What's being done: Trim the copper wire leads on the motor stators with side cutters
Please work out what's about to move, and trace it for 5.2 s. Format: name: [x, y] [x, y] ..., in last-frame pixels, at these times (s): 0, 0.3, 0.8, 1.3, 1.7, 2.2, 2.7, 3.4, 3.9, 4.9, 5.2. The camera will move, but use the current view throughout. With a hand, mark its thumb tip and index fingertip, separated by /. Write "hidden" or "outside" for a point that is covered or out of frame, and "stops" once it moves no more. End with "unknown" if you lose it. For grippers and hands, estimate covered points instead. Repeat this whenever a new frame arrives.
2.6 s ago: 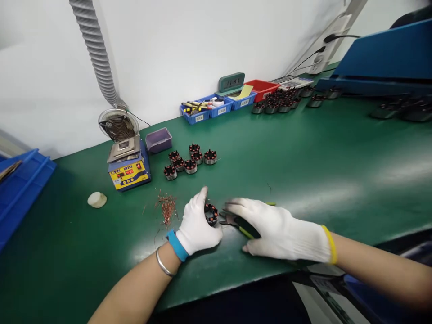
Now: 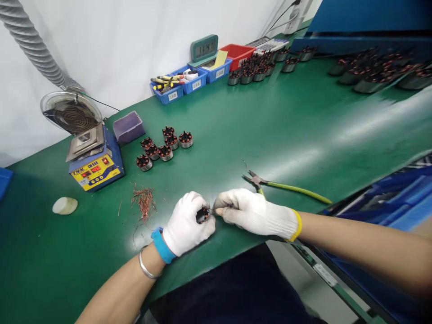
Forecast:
green-handled side cutters: [262, 184] [262, 184] [262, 184] [262, 184] [262, 184] [262, 184] [262, 184] [262, 185] [254, 180] [228, 205] [219, 213]
copper-wound motor stator: [202, 215] [202, 216] [202, 213] [200, 214] [214, 210] [217, 225] [214, 229] [190, 209] [188, 206] stops
left hand: [207, 215]/[208, 213] [206, 214]/[210, 213] [205, 213]/[206, 213] [207, 218]/[192, 183] [212, 222]/[209, 205] [212, 218]/[217, 210] [225, 237]/[218, 213] [192, 215]/[193, 205] [190, 205]/[193, 207] [193, 201]/[197, 203] [193, 201]/[197, 203]
right hand: [218, 213]/[222, 218] [222, 205]/[229, 210] [207, 214]/[214, 217] [217, 214]/[219, 219] [232, 220]/[233, 225] [234, 224]/[236, 230] [229, 228]/[234, 232] [257, 196]/[254, 177] [277, 192]/[263, 173] unknown

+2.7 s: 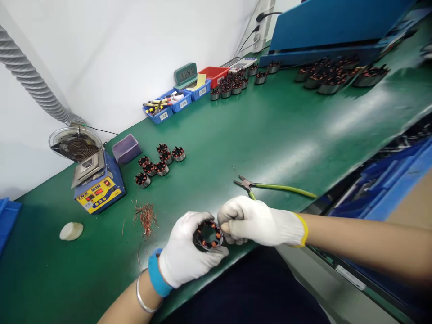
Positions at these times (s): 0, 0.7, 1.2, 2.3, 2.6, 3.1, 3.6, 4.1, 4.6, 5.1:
green-handled side cutters: [252, 187] [251, 188] [246, 185] [224, 211] [216, 220] [213, 209] [206, 207] [206, 207] [206, 207] [221, 190]
copper-wound motor stator: [208, 236] [188, 220] [186, 217] [188, 215] [188, 215] [184, 220] [211, 182] [238, 95] stops
copper-wound motor stator: [179, 154] [179, 154] [179, 154] [179, 154] [179, 154] [179, 154] [179, 154] [179, 154] [176, 177] [195, 224]
left hand: [220, 243]/[212, 220] [191, 225]/[191, 216] [188, 216]/[192, 218] [191, 212]/[194, 213] [191, 212]/[195, 213] [159, 203]/[162, 194] [156, 203]/[155, 193] [170, 197]/[165, 190] [169, 201]/[156, 190] [195, 240]/[192, 194]
right hand: [221, 232]/[228, 236] [247, 199]/[243, 182] [266, 193]/[251, 177] unknown

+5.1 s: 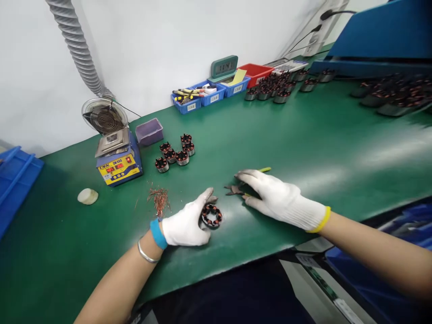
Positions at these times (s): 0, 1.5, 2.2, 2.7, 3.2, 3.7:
green-handled side cutters: [243, 191] [247, 179] stops
copper-wound motor stator: [211, 216] [220, 217] [218, 219] [220, 220] stops
left hand: [210, 231]/[214, 187] [226, 230]/[205, 181] [225, 234]/[202, 181] [227, 231]/[207, 182] [203, 209]/[206, 210] [208, 227]/[204, 232]
right hand: [246, 196]/[236, 176] [232, 208]/[226, 205] [245, 209]/[246, 210] [232, 226]/[233, 224] [237, 224]/[235, 227] [235, 224]/[235, 228]

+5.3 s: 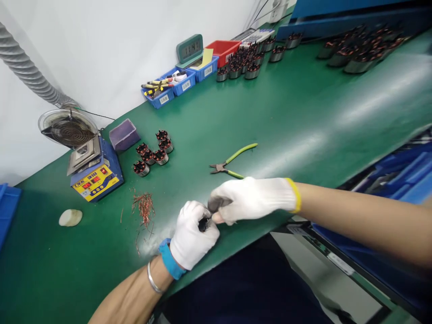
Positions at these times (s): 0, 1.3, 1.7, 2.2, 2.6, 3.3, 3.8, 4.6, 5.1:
green-handled side cutters: [227, 168] [227, 168] [227, 168] [227, 168] [227, 168] [222, 166] [225, 147] [211, 218] [207, 209]
copper-wound motor stator: [204, 223] [221, 241] [210, 231] [207, 238] [200, 229] [183, 212] [184, 209] [182, 208] [177, 218]
right hand: [216, 219]/[221, 217] [223, 226]/[236, 230] [225, 230]/[238, 232] [221, 226]/[227, 233] [230, 209]/[232, 212] [242, 173]/[235, 157] [232, 166]/[220, 147] [226, 239]/[210, 223] [224, 223]/[208, 202]

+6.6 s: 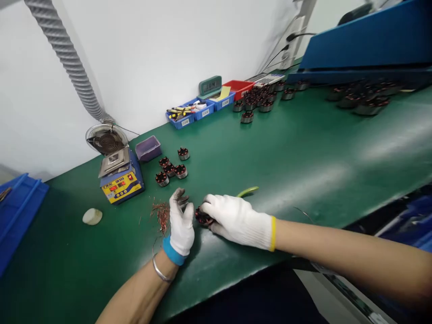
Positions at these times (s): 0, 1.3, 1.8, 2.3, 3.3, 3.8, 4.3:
copper-wound motor stator: [204, 216] [210, 223] [210, 220] [209, 222] [211, 224] [217, 228] [217, 226]
left hand: [188, 203]/[180, 190] [215, 236]/[197, 193] [217, 228]/[193, 192] [217, 232]/[193, 189] [220, 230]/[220, 212] [218, 229]/[224, 227] [219, 228]/[224, 228]
right hand: [213, 221]/[205, 208] [228, 225]/[229, 229] [221, 209]/[219, 212] [213, 205]/[217, 209] [229, 223]/[228, 228] [232, 220]/[236, 224] [233, 220]/[231, 216]

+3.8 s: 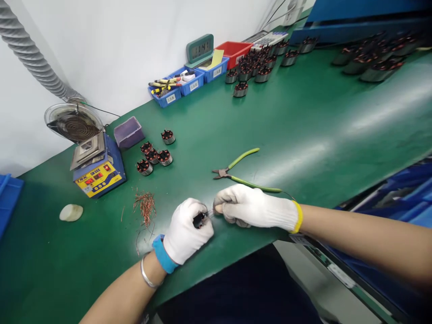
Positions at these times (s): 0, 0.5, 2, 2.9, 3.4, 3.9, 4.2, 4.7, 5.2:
green-handled side cutters: [229, 174] [229, 174] [229, 174] [229, 174] [229, 174] [229, 174] [223, 177] [218, 176] [214, 218]
copper-wound motor stator: [200, 219] [200, 217] [211, 233] [214, 229] [206, 227] [188, 210] [182, 209] stops
left hand: [202, 218]/[207, 216] [202, 217]/[207, 218] [201, 224]/[213, 229] [230, 274]/[217, 242] [221, 245]/[211, 209] [195, 216]/[192, 205] [186, 207]/[189, 209] [187, 205]/[189, 210] [188, 203]/[191, 206]
right hand: [216, 210]/[220, 213] [216, 210]/[215, 204] [234, 236]/[248, 241] [227, 240]/[241, 247] [222, 224]/[234, 230] unknown

